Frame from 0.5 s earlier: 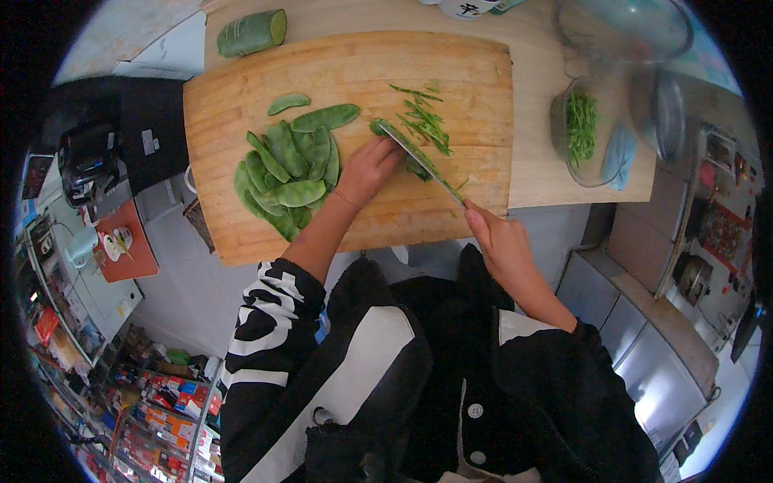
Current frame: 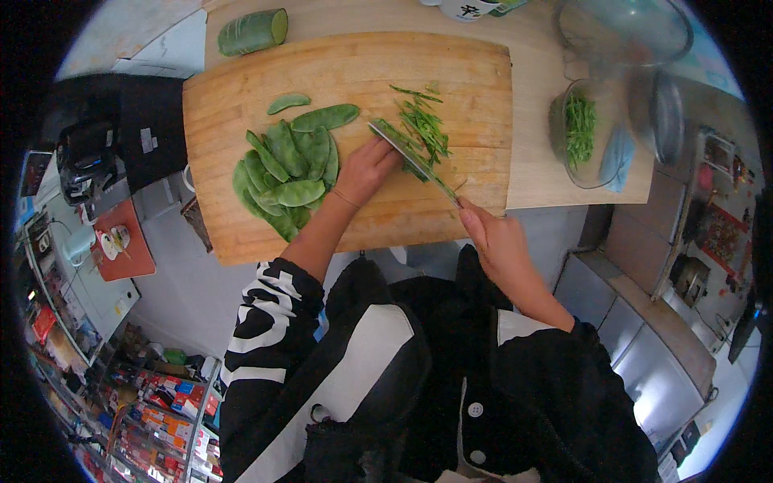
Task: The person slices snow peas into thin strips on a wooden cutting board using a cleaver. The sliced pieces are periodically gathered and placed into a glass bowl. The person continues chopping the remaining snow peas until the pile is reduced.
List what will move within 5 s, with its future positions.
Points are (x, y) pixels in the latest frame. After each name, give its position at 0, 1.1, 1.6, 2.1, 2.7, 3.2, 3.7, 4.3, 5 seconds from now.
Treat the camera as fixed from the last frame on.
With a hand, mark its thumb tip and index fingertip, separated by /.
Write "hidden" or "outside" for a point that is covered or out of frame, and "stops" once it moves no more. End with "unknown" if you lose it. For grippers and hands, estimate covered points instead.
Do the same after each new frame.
steel cleaver: (413, 161) (407, 156) (410, 159) (416, 161) (404, 144) (414, 152) (420, 158) (416, 158) (397, 146)
right hand: (466, 208)/(464, 197) (447, 205)/(451, 195) (447, 209)/(450, 209) (451, 208)/(453, 219) (438, 193)/(446, 205) (450, 192)/(453, 202) (460, 195)/(466, 218) (455, 195)/(456, 215) (434, 193)/(439, 199)

